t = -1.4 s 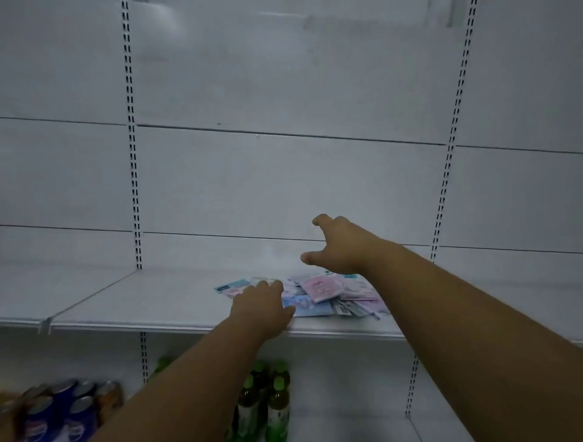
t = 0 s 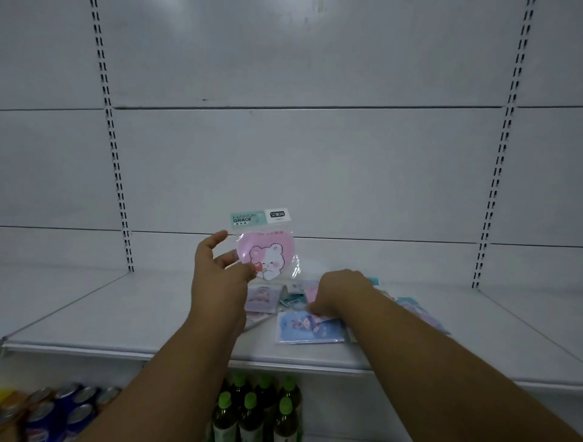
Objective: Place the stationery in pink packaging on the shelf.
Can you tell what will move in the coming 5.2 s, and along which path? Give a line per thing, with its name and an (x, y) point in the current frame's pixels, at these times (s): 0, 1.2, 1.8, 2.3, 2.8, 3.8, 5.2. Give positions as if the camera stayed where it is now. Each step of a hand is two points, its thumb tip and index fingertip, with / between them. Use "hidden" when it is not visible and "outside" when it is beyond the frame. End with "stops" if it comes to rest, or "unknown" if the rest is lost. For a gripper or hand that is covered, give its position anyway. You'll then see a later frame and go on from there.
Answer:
pink bear notepad pack: (266, 252) outside outside outside (580, 323) stops
pink rectangular cartoon notepad pack: (315, 301) outside outside outside outside hidden hidden
left hand: (257, 265)/(230, 233) outside outside outside outside (477, 315)/(456, 314) (319, 260)/(308, 242)
right hand: (306, 308)/(326, 296) outside outside outside outside (541, 271)/(522, 237) (353, 300)/(369, 301)

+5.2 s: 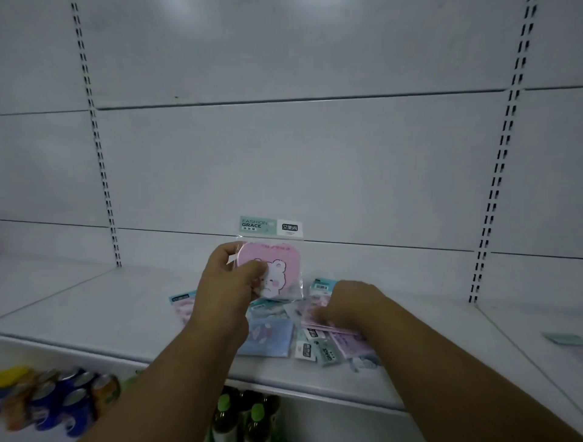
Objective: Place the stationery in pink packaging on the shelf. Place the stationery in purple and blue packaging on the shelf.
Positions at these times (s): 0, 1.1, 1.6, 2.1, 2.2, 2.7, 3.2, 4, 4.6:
pink bear notepad pack: (269, 266) outside outside outside stops
pink unicorn notepad pack: (323, 312) outside outside outside outside outside outside stops
left hand: (261, 267)/(251, 247) outside outside outside outside outside outside (342, 387)/(313, 364) (233, 290)/(216, 294)
right hand: (311, 310)/(334, 312) outside outside outside outside outside outside (374, 287)/(369, 233) (250, 253)/(262, 229)

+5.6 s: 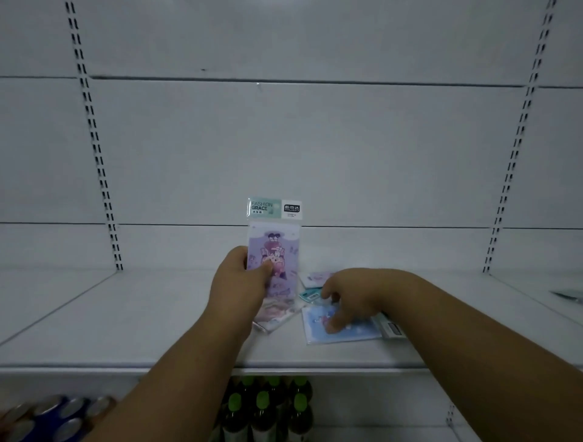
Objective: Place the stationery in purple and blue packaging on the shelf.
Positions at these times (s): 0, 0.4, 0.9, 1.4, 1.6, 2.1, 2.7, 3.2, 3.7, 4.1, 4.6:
purple girl notepad pack: (273, 255) (272, 248) (419, 250) outside outside outside outside outside outside hidden hidden
light blue cartoon notepad pack: (339, 324) (337, 273) (508, 236) outside outside outside outside outside outside hidden hidden
left hand: (267, 259)/(269, 257) (266, 254)/(267, 250) (411, 254)/(415, 249) outside outside outside outside outside outside outside (492, 302)/(468, 293)
right hand: (324, 331)/(321, 295) (333, 254)/(345, 253) (534, 219)/(547, 217) outside outside outside outside outside outside outside (553, 237)/(539, 207)

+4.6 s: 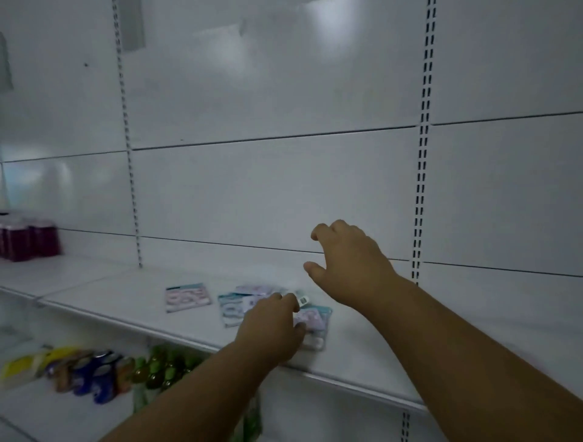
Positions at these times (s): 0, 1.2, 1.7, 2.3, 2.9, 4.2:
purple girl notepad pack: (257, 303) (251, 268) (193, 255) (239, 280) outside outside
lilac cat notepad pack: (312, 319) (312, 319) (302, 328) (352, 287) outside outside
left hand: (309, 316)/(301, 307) (245, 273)/(244, 270) (202, 262)/(201, 259) (253, 293)/(251, 284) (582, 367)/(581, 351) outside
right hand: (304, 257)/(313, 234) (270, 284)/(275, 277) (266, 326)/(290, 309) (349, 281)/(347, 270) outside outside

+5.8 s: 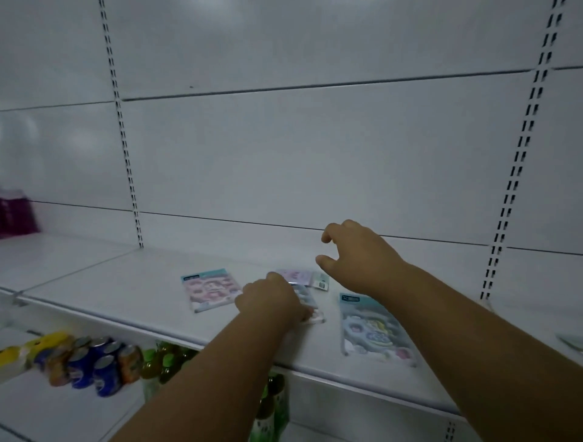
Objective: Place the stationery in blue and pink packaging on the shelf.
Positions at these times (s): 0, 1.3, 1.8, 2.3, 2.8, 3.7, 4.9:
blue unicorn notepad pack: (307, 304) (218, 250) (217, 259) (320, 275) outside outside outside
purple girl notepad pack: (301, 278) (287, 267) (294, 245) (414, 268) outside outside outside
left hand: (313, 311)/(271, 284) (184, 252)/(169, 237) (178, 262)/(164, 246) (292, 292)/(284, 272) outside outside outside
right hand: (316, 252)/(322, 236) (272, 271)/(272, 275) (285, 247)/(282, 242) (429, 264)/(411, 256) outside outside outside

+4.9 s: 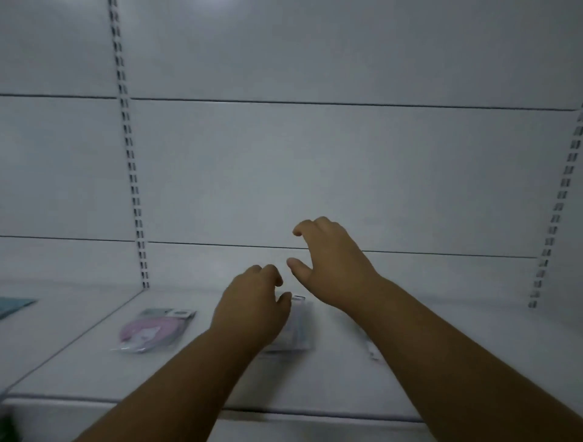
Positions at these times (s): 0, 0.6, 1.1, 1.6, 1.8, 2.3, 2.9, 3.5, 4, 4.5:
pink unicorn notepad pack: outside outside outside outside outside outside outside (152, 300) (311, 275) (383, 289)
blue unicorn notepad pack: (13, 307) (13, 307) (13, 307) outside outside outside outside (276, 295) (392, 303) (398, 348)
left hand: (291, 289)/(281, 279) outside outside outside outside outside outside (149, 315)/(135, 287) (301, 294)/(294, 269) (366, 295)/(369, 279)
right hand: (288, 257)/(293, 229) outside outside outside outside outside outside (294, 314)/(290, 320) (407, 310)/(412, 314) (410, 251)/(408, 273)

